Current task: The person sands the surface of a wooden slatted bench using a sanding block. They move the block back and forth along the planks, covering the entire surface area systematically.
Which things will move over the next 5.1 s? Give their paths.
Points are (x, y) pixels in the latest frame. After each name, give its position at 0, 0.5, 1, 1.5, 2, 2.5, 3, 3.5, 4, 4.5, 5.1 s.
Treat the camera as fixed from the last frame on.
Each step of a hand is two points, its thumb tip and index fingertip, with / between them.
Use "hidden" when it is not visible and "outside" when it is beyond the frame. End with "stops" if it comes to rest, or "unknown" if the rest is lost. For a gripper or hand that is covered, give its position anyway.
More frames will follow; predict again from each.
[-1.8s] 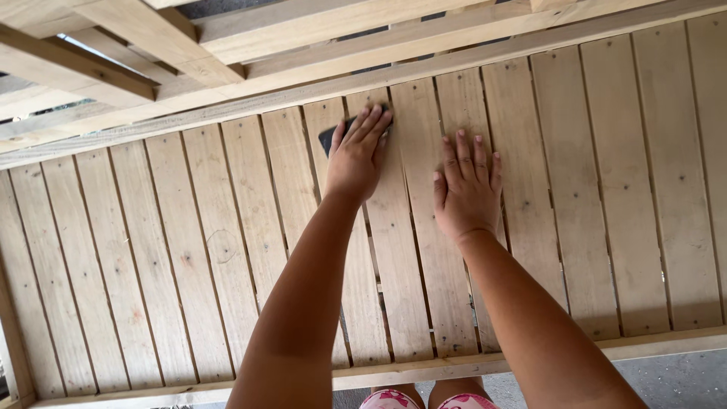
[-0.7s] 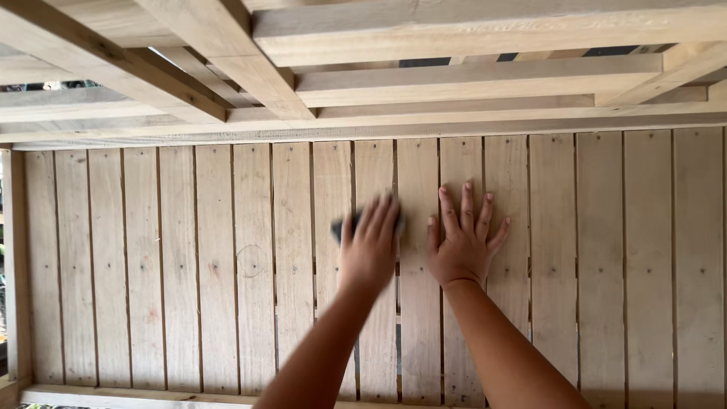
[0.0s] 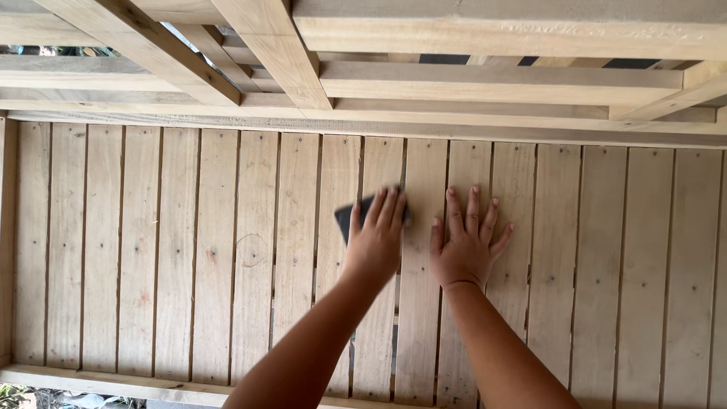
dark gray sanding pad: (371, 216) (357, 263) (356, 194) (354, 165) (357, 271) (364, 315) (365, 177) (330, 260) (335, 294) (333, 223) (325, 254)
left hand: (394, 224)/(402, 184) (387, 270)/(388, 238) (388, 207)/(382, 177) (384, 181)/(382, 155) (378, 286)/(390, 257) (377, 329)/(404, 308) (390, 202)/(397, 176) (352, 279)/(363, 250) (358, 306)/(369, 275) (358, 240)/(367, 213) (349, 260)/(355, 229)
right hand: (439, 220)/(452, 191) (439, 220)/(452, 190) (439, 220)/(453, 190) (440, 220)/(453, 190) (438, 221)/(452, 191) (440, 214)/(454, 184) (438, 238)/(449, 206) (394, 216)/(434, 189) (398, 219)/(434, 191) (397, 221)/(432, 193) (391, 221)/(425, 194)

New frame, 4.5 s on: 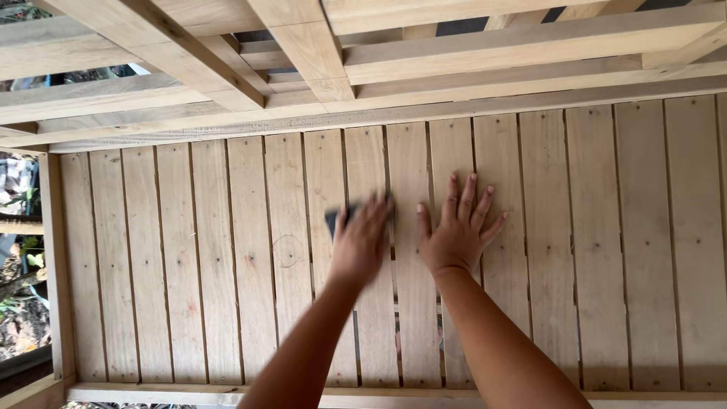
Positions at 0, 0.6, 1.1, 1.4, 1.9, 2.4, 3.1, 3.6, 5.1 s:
dark gray sanding pad: (359, 217) (355, 249) (352, 222) (350, 163) (369, 342) (387, 341) (409, 330) (375, 297) (329, 274)
left hand: (386, 230)/(391, 203) (379, 252)/(382, 221) (374, 224)/(380, 193) (376, 173)/(379, 147) (382, 356)/(405, 341) (406, 353)/(428, 334) (422, 349)/(448, 336) (403, 310)/(409, 277) (353, 271)/(350, 241)
right hand: (423, 208)/(455, 176) (416, 209)/(448, 177) (415, 211)/(447, 179) (420, 207)/(452, 176) (433, 215)/(448, 181) (438, 224)/(447, 191) (454, 216)/(450, 186) (437, 216)/(448, 185) (391, 207)/(407, 171)

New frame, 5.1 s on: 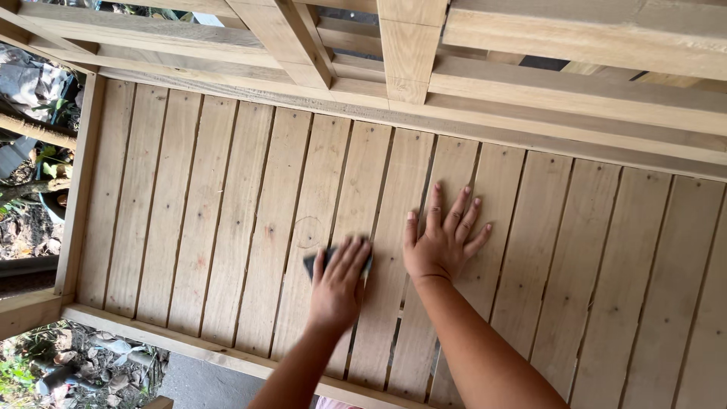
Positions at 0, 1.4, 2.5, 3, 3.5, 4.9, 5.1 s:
dark gray sanding pad: (337, 262) (355, 155) (346, 211) (345, 235) (331, 256) (319, 179) (324, 172)
left hand: (361, 266)/(366, 236) (379, 177)/(388, 156) (369, 227)/(381, 202) (364, 249)/(380, 227) (355, 269)/(368, 246) (347, 192)/(350, 168) (351, 192)/(353, 161)
right hand: (414, 214)/(440, 183) (403, 205)/(419, 176) (406, 205)/(417, 176) (403, 205)/(415, 176) (402, 205)/(415, 176) (407, 207)/(421, 177) (408, 206)/(422, 177)

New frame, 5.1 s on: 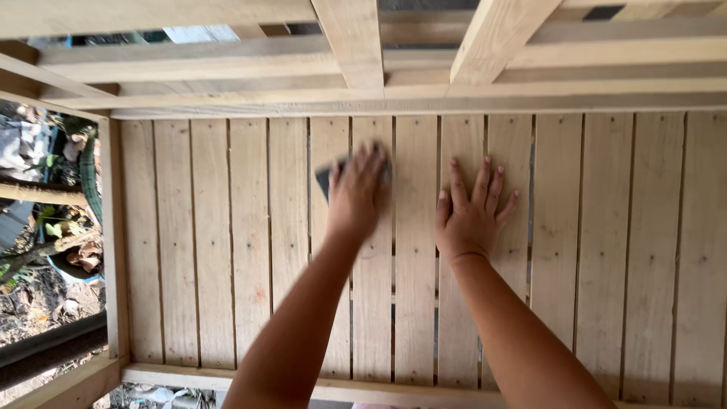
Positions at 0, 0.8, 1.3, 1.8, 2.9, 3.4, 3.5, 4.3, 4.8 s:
dark gray sanding pad: (352, 175) (364, 221) (360, 263) (360, 209) (351, 156) (329, 186) (329, 144) (369, 138) (365, 238)
left hand: (384, 190)/(379, 158) (390, 233)/(397, 200) (388, 273)/(394, 241) (392, 224)/(394, 192) (381, 170)/(383, 143) (357, 202)/(362, 170) (358, 161)/(362, 133) (399, 161)/(406, 134) (383, 252)/(396, 225)
right hand: (446, 193)/(454, 160) (441, 192)/(457, 158) (440, 191)/(454, 158) (441, 191)/(456, 155) (450, 191)/(465, 157) (423, 187)/(442, 154) (425, 185)/(443, 153) (438, 186)/(444, 155) (420, 189)/(434, 153)

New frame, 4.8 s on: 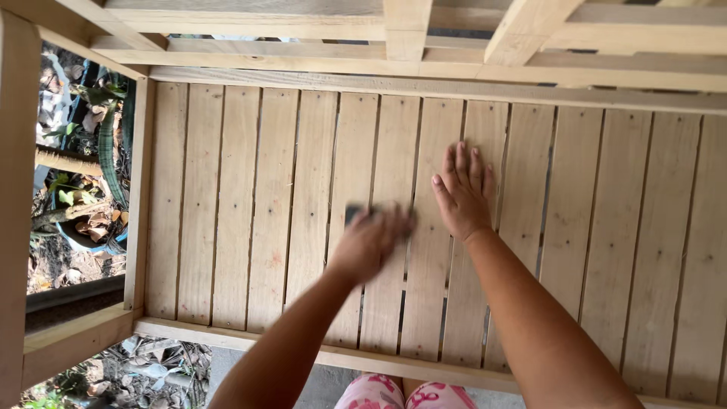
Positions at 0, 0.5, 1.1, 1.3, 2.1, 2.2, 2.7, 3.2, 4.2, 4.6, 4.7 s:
dark gray sanding pad: (378, 222) (342, 273) (345, 214) (347, 228) (333, 130) (330, 145) (333, 135) (331, 173) (316, 240) (316, 130) (315, 165)
left hand: (395, 236)/(409, 211) (370, 283)/(370, 249) (372, 235)/(378, 199) (370, 247)/(379, 214) (364, 153)/(362, 122) (362, 168)/(357, 136) (365, 157)/(357, 124) (366, 190)/(354, 154) (358, 248)/(343, 208) (358, 151)/(339, 116) (356, 184)/(337, 147)
right hand: (436, 178)/(451, 146) (411, 173)/(450, 144) (408, 174)/(459, 153) (408, 176)/(459, 154) (416, 175)/(466, 151) (416, 174)/(467, 151) (419, 174)/(470, 149) stops

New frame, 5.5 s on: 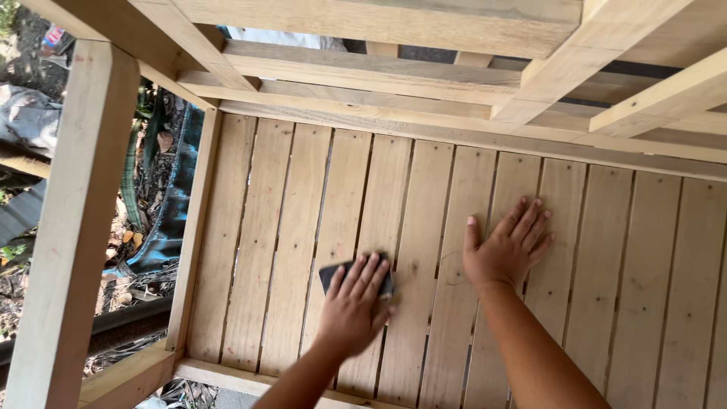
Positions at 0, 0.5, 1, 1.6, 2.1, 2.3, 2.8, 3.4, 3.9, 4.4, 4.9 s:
dark gray sanding pad: (356, 278) (349, 225) (310, 154) (367, 222) (397, 223) (450, 196) (383, 178) (360, 183) (394, 196) (357, 244) (310, 267)
left hand: (400, 295)/(387, 249) (383, 265)/(371, 224) (319, 179)/(294, 143) (334, 216)/(353, 219) (380, 229)/(387, 223) (341, 214)/(335, 204) (307, 200)/(287, 171) (310, 199)/(291, 168) (308, 199)/(290, 169) (271, 230)/(260, 201) (234, 239)/(224, 250)
right hand: (475, 220)/(529, 198) (478, 217)/(531, 197) (469, 216)/(520, 193) (390, 219)/(372, 205) (396, 237)/(408, 207) (434, 214)/(453, 178) (362, 213)/(360, 187) (345, 219)/(341, 188) (379, 236)/(371, 208) (355, 276)/(341, 249) (311, 294)/(293, 267)

